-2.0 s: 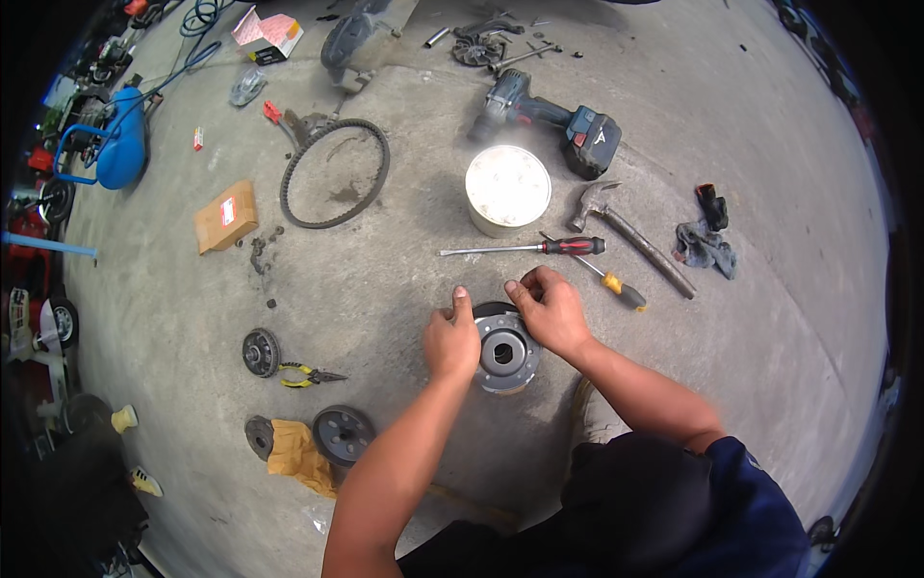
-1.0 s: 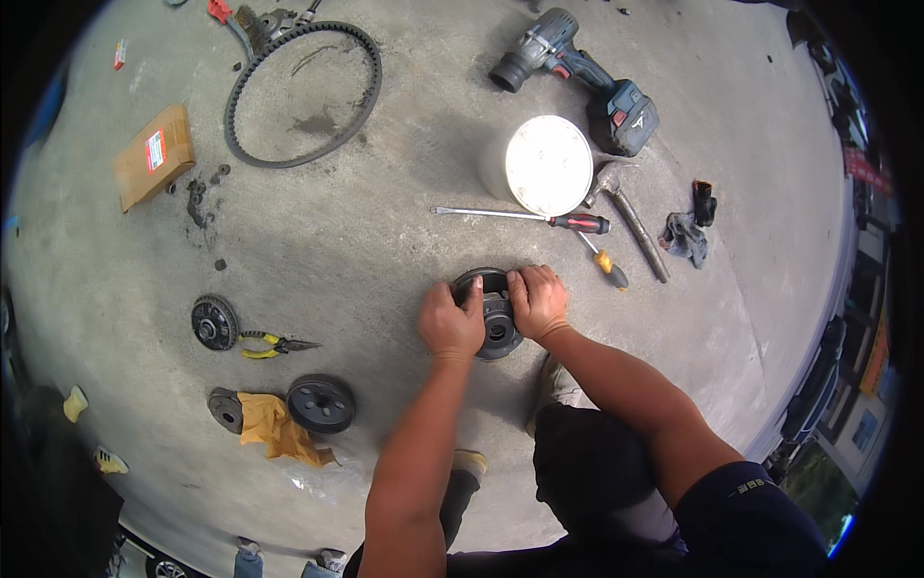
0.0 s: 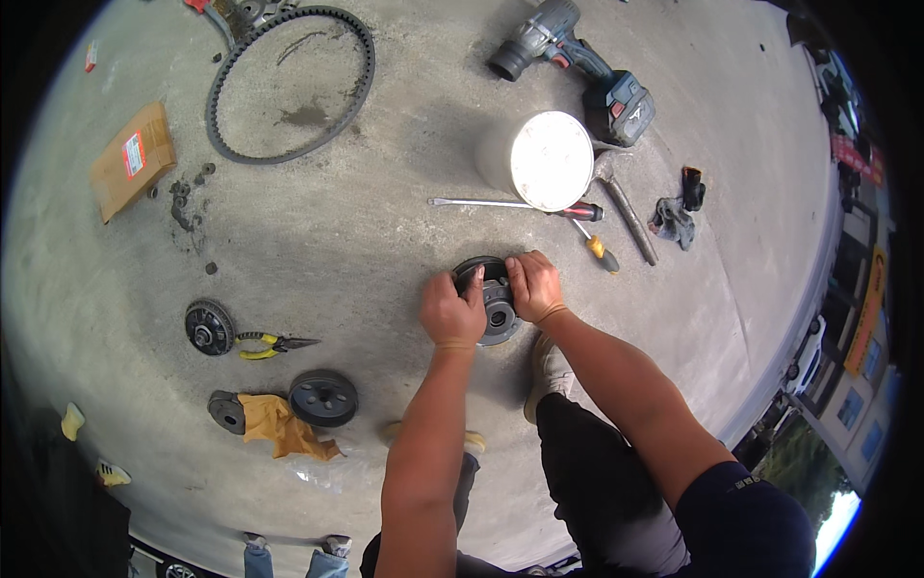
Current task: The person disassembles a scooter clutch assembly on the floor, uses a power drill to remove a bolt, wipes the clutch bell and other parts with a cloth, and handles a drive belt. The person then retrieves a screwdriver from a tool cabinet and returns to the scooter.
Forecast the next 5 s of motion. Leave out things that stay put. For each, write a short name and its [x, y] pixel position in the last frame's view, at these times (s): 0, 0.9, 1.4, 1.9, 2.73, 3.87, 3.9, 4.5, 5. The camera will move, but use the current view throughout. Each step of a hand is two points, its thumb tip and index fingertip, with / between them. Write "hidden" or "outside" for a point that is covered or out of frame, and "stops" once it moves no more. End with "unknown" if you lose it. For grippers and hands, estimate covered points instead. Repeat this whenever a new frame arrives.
left hand: [480, 269]/[457, 281] [461, 260]/[443, 273] [458, 261]/[436, 270] [459, 264]/[442, 274] [461, 259]/[447, 270] [458, 259]/[445, 268] [458, 259]/[445, 268] [462, 256]/[448, 267] [480, 250]/[456, 264]
right hand: [509, 260]/[513, 271] [491, 258]/[500, 267] [489, 259]/[497, 270] [491, 259]/[500, 275] [493, 258]/[503, 271] [497, 257]/[502, 272] [497, 257]/[502, 272] [492, 251]/[499, 264] [489, 250]/[494, 266]

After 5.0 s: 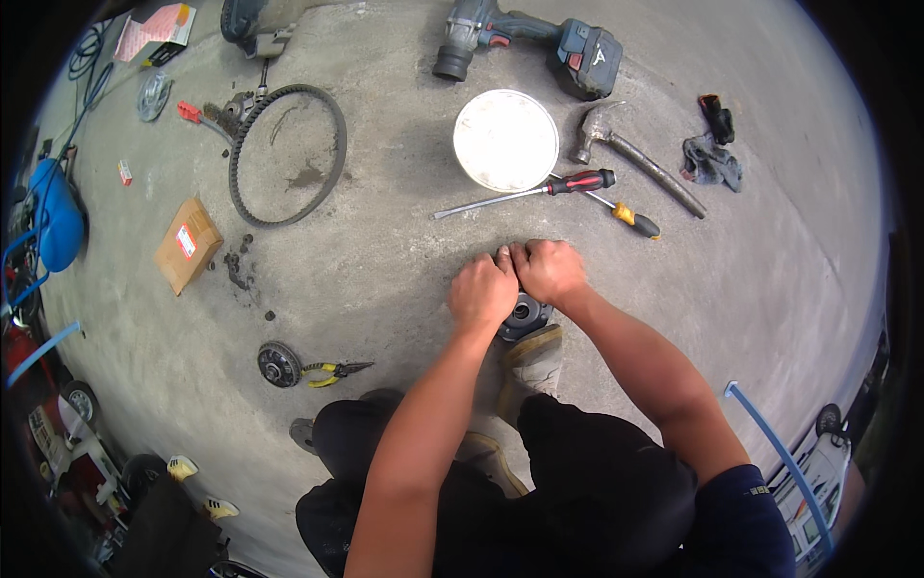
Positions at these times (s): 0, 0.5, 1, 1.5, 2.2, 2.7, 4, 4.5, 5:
right hand: [513, 248]/[529, 263] [519, 250]/[528, 265] [522, 250]/[531, 264] [517, 248]/[529, 259] [519, 241]/[531, 262] [563, 285]/[564, 262] [521, 333]/[529, 299] stops

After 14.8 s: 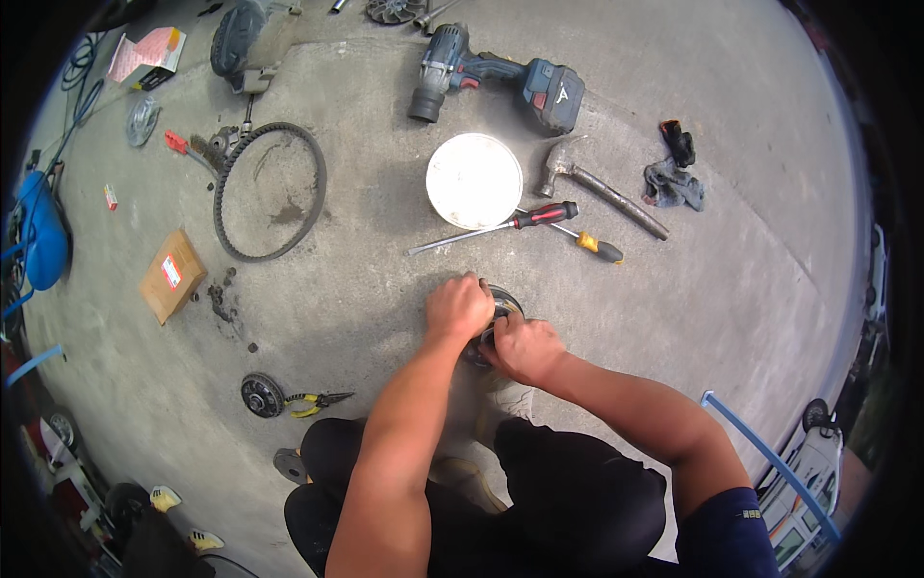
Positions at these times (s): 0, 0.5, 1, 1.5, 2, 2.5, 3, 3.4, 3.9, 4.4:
cordless impact wrench: [498, 74] [498, 74] [498, 74] [498, 74] [491, 72] [500, 74] [482, 53] [476, 83] stops
large black impact socket: [424, 105] [424, 105] [424, 105] [424, 105] [424, 106] [458, 81] [506, 51] [591, 65] [507, 347] [500, 344]
right hand: [486, 351]/[510, 334] [501, 357]/[517, 333] [507, 346]/[517, 332] [509, 336]/[522, 329] [526, 91]/[528, 67] [441, 105]/[416, 105] [498, 70]/[489, 32] [573, 71]/[581, 60] [506, 368]/[507, 326] [511, 366]/[494, 344]

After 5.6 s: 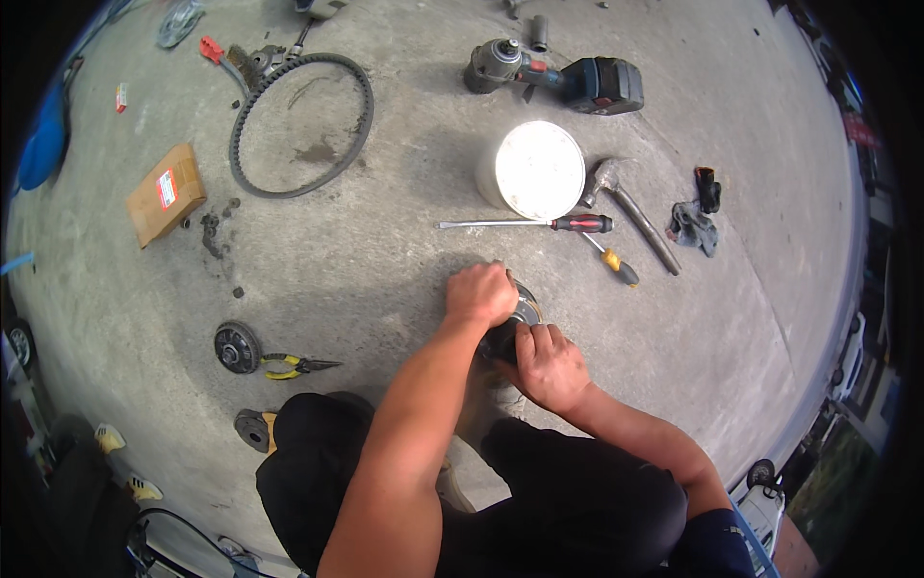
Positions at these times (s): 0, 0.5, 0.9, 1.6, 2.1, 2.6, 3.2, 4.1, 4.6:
right hand: [504, 365]/[522, 326] [492, 356]/[528, 338] [504, 357]/[517, 330] [504, 354]/[521, 325] [498, 345]/[514, 332] [497, 345]/[505, 329] [484, 343]/[520, 324] [502, 356]/[514, 331] [495, 350]/[513, 329]

